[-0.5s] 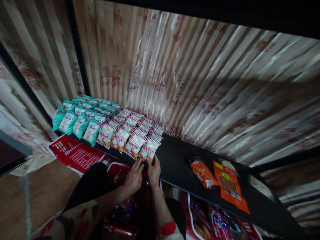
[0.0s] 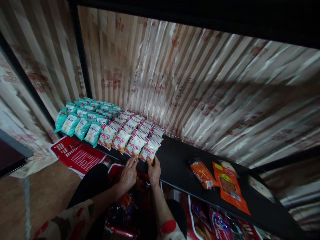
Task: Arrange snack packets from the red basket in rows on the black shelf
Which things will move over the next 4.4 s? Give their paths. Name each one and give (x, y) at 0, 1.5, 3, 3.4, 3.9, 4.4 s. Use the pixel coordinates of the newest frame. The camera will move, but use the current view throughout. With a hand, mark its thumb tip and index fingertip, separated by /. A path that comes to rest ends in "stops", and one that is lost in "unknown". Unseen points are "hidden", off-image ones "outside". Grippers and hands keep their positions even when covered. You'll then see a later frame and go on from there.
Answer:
left hand: (134, 170)/(140, 161) (138, 156)/(142, 147) (110, 141)/(115, 133) (112, 141)/(116, 133) stops
right hand: (149, 158)/(154, 155) (153, 150)/(158, 147) (122, 126)/(126, 123) (117, 112)/(120, 116) (114, 115)/(117, 117) (116, 114)/(118, 116)

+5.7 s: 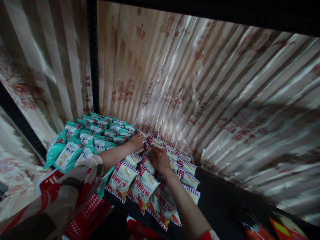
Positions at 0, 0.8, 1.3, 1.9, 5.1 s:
left hand: (143, 147)/(142, 149) (144, 140)/(149, 141) (146, 141)/(151, 140) (146, 141)/(150, 141) (151, 144)/(153, 147)
right hand: (153, 152)/(149, 152) (154, 152)/(150, 150) (153, 152)/(150, 154) (158, 151)/(154, 148) (164, 143)/(158, 152)

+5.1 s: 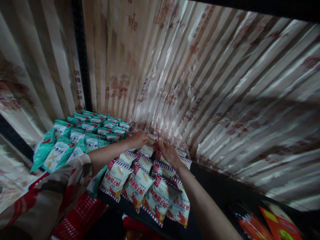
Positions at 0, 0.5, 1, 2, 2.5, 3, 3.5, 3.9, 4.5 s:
left hand: (146, 141)/(148, 144) (143, 152)/(145, 153) (140, 153)/(147, 155) (140, 218)/(148, 206) (138, 212)/(146, 202) (139, 224)/(151, 209) outside/(164, 220) (149, 234)/(161, 212) (155, 228)/(165, 211)
right hand: (159, 140)/(153, 149) (149, 144)/(149, 157) (151, 149)/(152, 154) (148, 158)/(146, 158) (148, 155)/(146, 154) (186, 193)/(180, 182) (172, 224)/(172, 204) (161, 220)/(160, 201) (181, 207)/(176, 191)

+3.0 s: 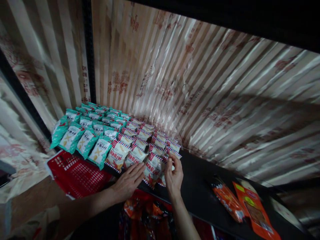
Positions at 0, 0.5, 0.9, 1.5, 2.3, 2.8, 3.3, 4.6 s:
left hand: (137, 184)/(146, 175) (145, 198)/(156, 181) (145, 192)/(154, 177) (149, 187)/(157, 176) (151, 181)/(160, 171) (151, 180)/(159, 170) (154, 179)/(161, 169) (158, 139)/(159, 141)
right hand: (171, 160)/(168, 155) (161, 182)/(162, 171) (154, 180)/(153, 171) (168, 170)/(165, 161) (163, 150)/(163, 149) (164, 147)/(162, 146) (166, 143)/(163, 140) (168, 137)/(166, 137)

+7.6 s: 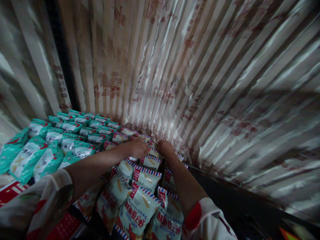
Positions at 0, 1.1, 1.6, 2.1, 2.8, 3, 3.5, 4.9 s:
white and red snack packet with striped edges: (169, 219) (169, 219) (169, 219) (166, 215) (165, 213) (164, 212) (164, 212) (165, 216)
right hand: (159, 144)/(159, 145) (193, 167)/(188, 166) (196, 175)/(181, 171) (194, 174)/(177, 171) (199, 200)/(180, 188) (196, 197)/(177, 185) (196, 203)/(178, 191) outside/(184, 230)

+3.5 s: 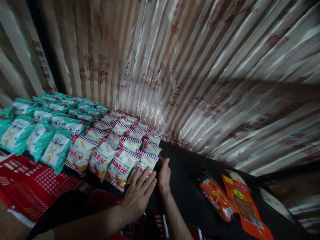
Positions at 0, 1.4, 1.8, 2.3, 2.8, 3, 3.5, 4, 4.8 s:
left hand: (148, 192)/(157, 180) (141, 205)/(154, 188) (124, 225)/(136, 207) (117, 213)/(126, 193) (117, 210)/(126, 191) (116, 210)/(126, 193) (121, 200)/(123, 200) (52, 198)/(59, 204) (28, 194)/(42, 183)
right hand: (167, 159)/(157, 155) (164, 187)/(157, 174) (157, 195)/(150, 182) (145, 190)/(149, 179) (141, 189)/(148, 177) (140, 190)/(149, 177) (137, 190)/(151, 176) (114, 202)/(131, 178) (63, 199)/(70, 176)

